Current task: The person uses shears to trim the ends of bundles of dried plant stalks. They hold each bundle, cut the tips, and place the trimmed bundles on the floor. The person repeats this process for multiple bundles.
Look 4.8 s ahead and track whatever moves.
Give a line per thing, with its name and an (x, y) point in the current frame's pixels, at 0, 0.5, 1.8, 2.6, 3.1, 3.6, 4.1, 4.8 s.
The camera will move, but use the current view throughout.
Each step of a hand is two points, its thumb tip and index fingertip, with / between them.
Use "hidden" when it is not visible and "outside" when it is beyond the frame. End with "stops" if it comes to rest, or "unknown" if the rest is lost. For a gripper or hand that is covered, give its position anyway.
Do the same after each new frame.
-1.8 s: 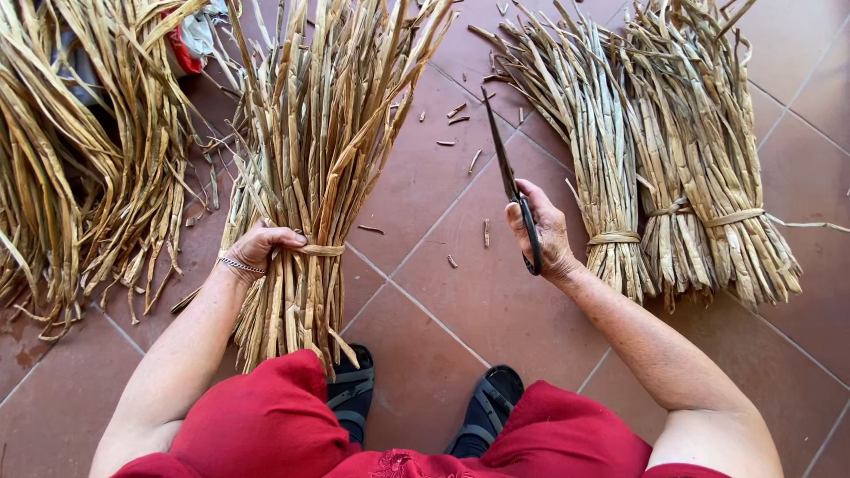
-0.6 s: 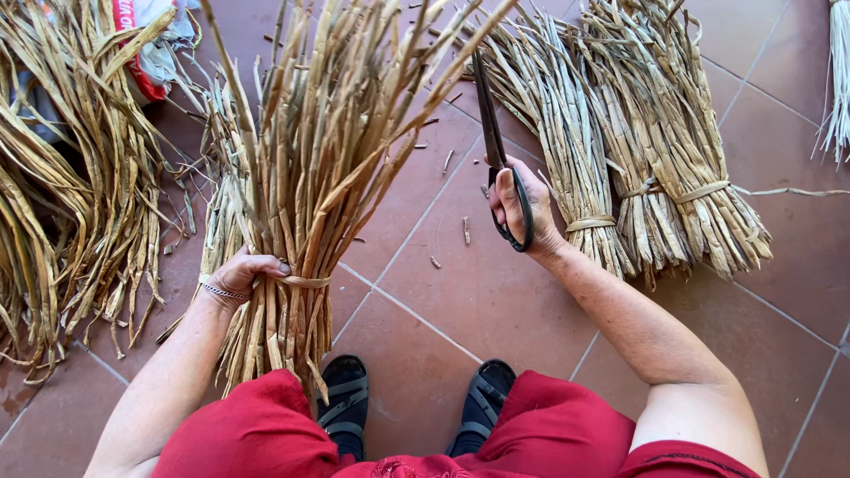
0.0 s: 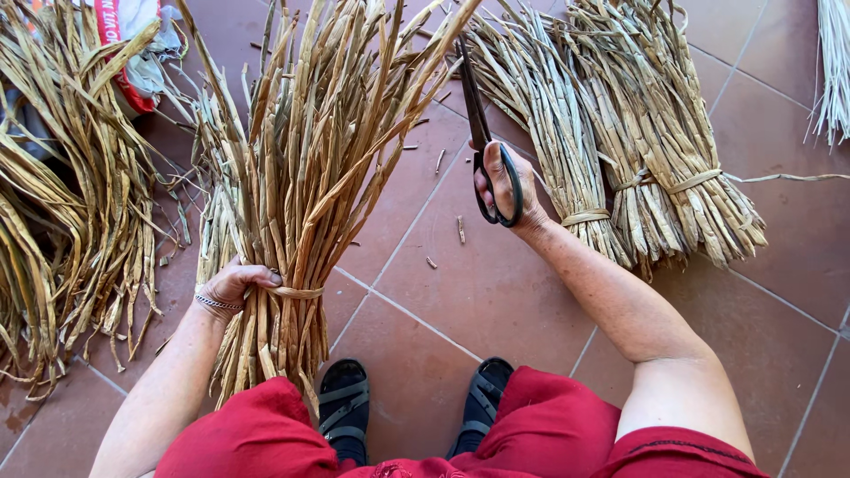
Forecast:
black metal shears: (482, 143) (510, 129) (540, 85) (474, 211) (431, 209) (428, 188) (436, 203) (480, 171)
large tied bundle of dried stalks: (290, 210) (294, 215) (305, 219) (302, 212) (311, 214) (323, 218) (317, 215) (313, 209)
left hand: (267, 277)/(276, 266) (266, 278)/(275, 270) (274, 280)/(281, 279) (293, 272)/(292, 243) (311, 273)/(310, 245) (316, 279)/(319, 248) (311, 277)/(315, 243) (290, 274)/(295, 246)
right hand: (493, 146)/(470, 151) (514, 127)/(498, 147) (548, 88)/(518, 95) (478, 226)/(479, 195) (437, 224)/(441, 197) (439, 221)/(450, 175) (439, 219)/(444, 189) (475, 186)/(489, 159)

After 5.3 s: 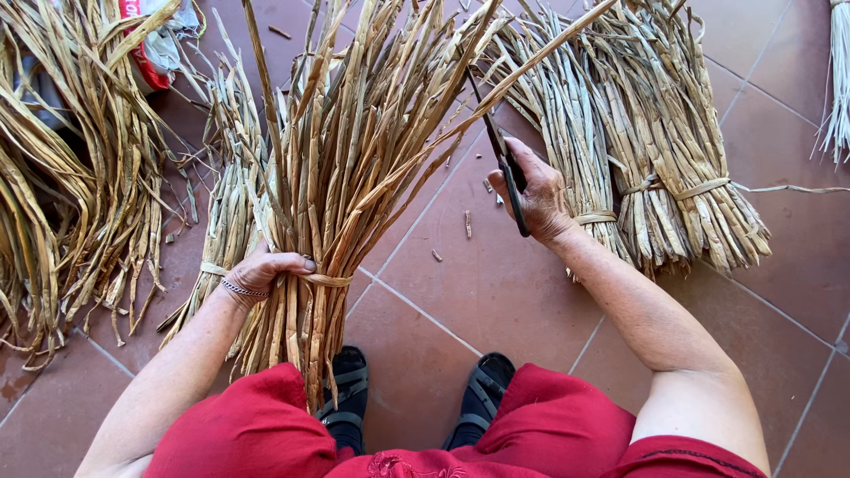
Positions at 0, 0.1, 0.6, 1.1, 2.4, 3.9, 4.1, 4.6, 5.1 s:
black metal shears: (502, 154) (502, 157) (500, 174) (485, 223) (471, 218) stops
large tied bundle of dried stalks: (325, 202) (327, 202) (272, 168) (190, 224) (252, 161) stops
slim tied bundle of dried stalks: (571, 138) (571, 138) (571, 138) (571, 138) (571, 138) (571, 138) (571, 138) (572, 125) (466, 113)
left hand: (306, 264)/(314, 231) (306, 263)/(313, 231) (269, 218)/(245, 160) (239, 196)/(196, 183) (219, 296)/(235, 287) (307, 249)/(286, 201) (309, 245)/(288, 199) (354, 269)/(350, 227) (436, 224)/(392, 182)
right hand: (488, 174)/(505, 137) (488, 176)/(502, 146) (496, 187)/(506, 175) (502, 242)/(511, 218) (356, 294)/(368, 274) (533, 186)/(552, 166) (574, 182)/(620, 143) (555, 196)/(602, 148) (479, 162)/(479, 129)

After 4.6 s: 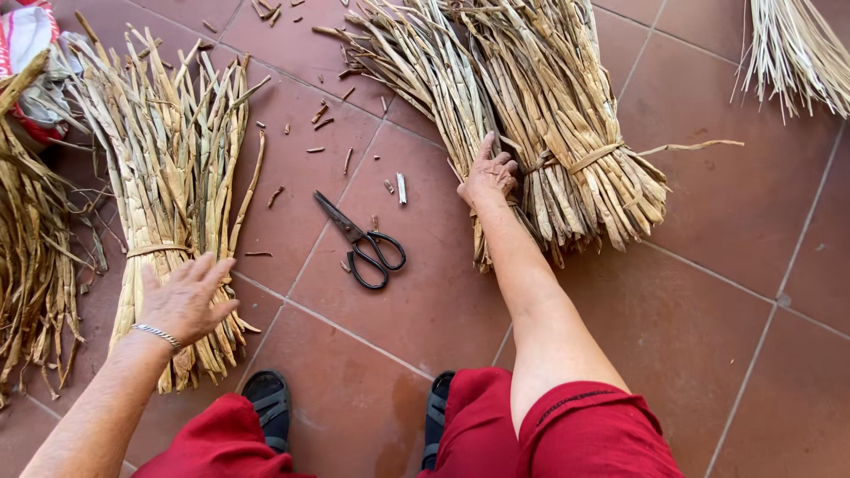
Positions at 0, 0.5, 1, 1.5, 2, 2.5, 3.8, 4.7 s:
black metal shears: (357, 238) (357, 238) (357, 238) (357, 238) (357, 238) (318, 250) (241, 253) (229, 255)
slim tied bundle of dried stalks: (458, 113) (305, 124) (226, 197) (223, 207) (208, 239) (197, 273) (191, 288) (191, 287)
left hand: (236, 302)/(227, 258) (272, 252)/(240, 210) (155, 219)/(133, 190) (140, 268)/(226, 234) (194, 257)/(201, 229) (180, 282)/(188, 260) (168, 275)/(190, 273) (173, 275)/(197, 271)
right hand: (459, 188)/(496, 131) (323, 175)/(329, 138) (261, 271)/(250, 243) (276, 277)/(263, 257) (287, 316)/(290, 298) (357, 281)/(352, 254) (288, 273)/(273, 227) (278, 275)/(257, 228)

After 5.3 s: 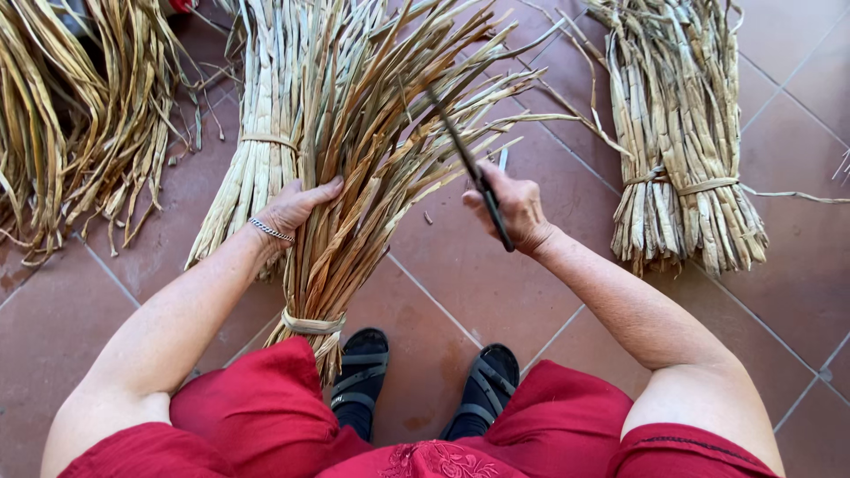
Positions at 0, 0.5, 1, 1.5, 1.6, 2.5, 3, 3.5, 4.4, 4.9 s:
black metal shears: (478, 179) (523, 98) (578, 96) (500, 142) (499, 139) (507, 138) (518, 123) (526, 113) (507, 122) (501, 134)
left hand: (338, 183)/(344, 189) (344, 197)/(350, 197) (332, 188)/(339, 191) (335, 188)/(342, 185) (336, 189)/(342, 186) (335, 191)/(345, 188) (335, 192)/(344, 197) (338, 195)/(349, 197) (331, 177)/(347, 197) (343, 206)/(344, 195)
right hand: (467, 190)/(478, 160) (505, 110)/(521, 78) (562, 115)/(557, 92) (492, 164)/(500, 140) (488, 162)/(499, 136) (489, 155)/(503, 132) (510, 136)/(513, 115) (514, 122)/(516, 118) (487, 154)/(514, 117) (482, 154)/(503, 139)

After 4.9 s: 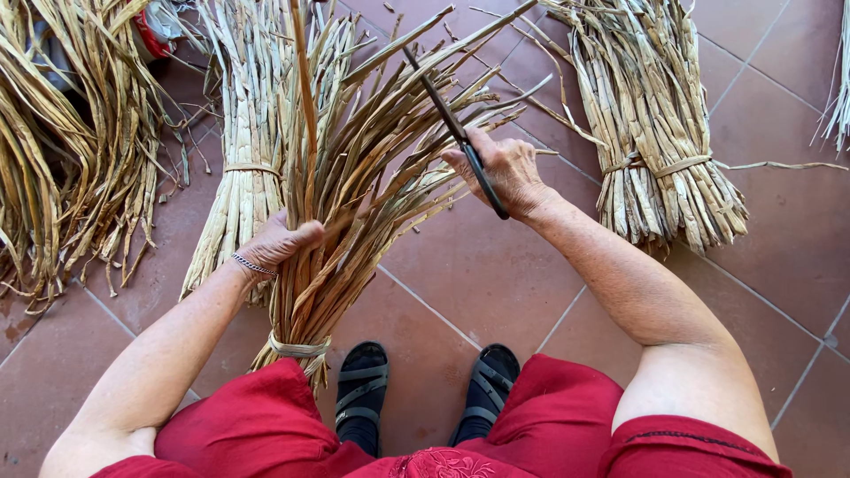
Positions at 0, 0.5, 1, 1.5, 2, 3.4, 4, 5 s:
black metal shears: (461, 137) (503, 133) (473, 146) (462, 145) (482, 141) (508, 148) (482, 160) (446, 171)
slim tied bundle of dried stalks: (328, 226) (303, 220) (304, 222) (307, 222) (306, 222) (332, 220) (334, 209) (342, 208)
left hand: (320, 225)/(323, 215) (281, 204)/(298, 205) (281, 207)/(299, 212) (283, 207)/(302, 211) (283, 207)/(302, 213) (363, 241)/(342, 211) (351, 213)/(333, 190) (366, 217)/(356, 202)
right hand: (447, 158)/(466, 141) (493, 147)/(498, 128) (466, 162)/(472, 144) (462, 160)/(463, 146) (484, 153)/(481, 160) (508, 154)/(498, 162) (470, 187)/(484, 144) (435, 196)/(452, 164)

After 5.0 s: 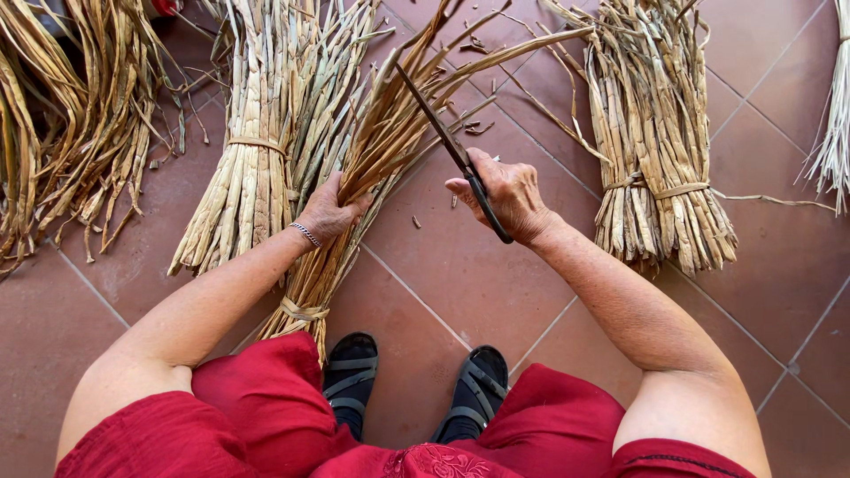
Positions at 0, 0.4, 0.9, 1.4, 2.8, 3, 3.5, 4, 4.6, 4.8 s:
black metal shears: (464, 163) (505, 150) (496, 136) (494, 136) (514, 129) (511, 128) (518, 118) (497, 165) (477, 153) (477, 146)
left hand: (372, 200)/(362, 184) (374, 199)/(369, 188) (375, 198)/(368, 187) (379, 202)/(370, 190) (368, 201)/(355, 185) (369, 203)/(355, 187) (369, 207)/(356, 188) (358, 202)/(351, 197) (365, 206)/(357, 189) (367, 207)/(359, 190)
right hand: (450, 186)/(470, 157) (487, 163)/(503, 145) (483, 152)/(496, 136) (480, 153)/(498, 141) (499, 144)/(510, 128) (506, 138)/(509, 137) (512, 128)/(508, 129) (487, 181)/(500, 160) (492, 146)/(466, 164) (483, 150)/(466, 168)

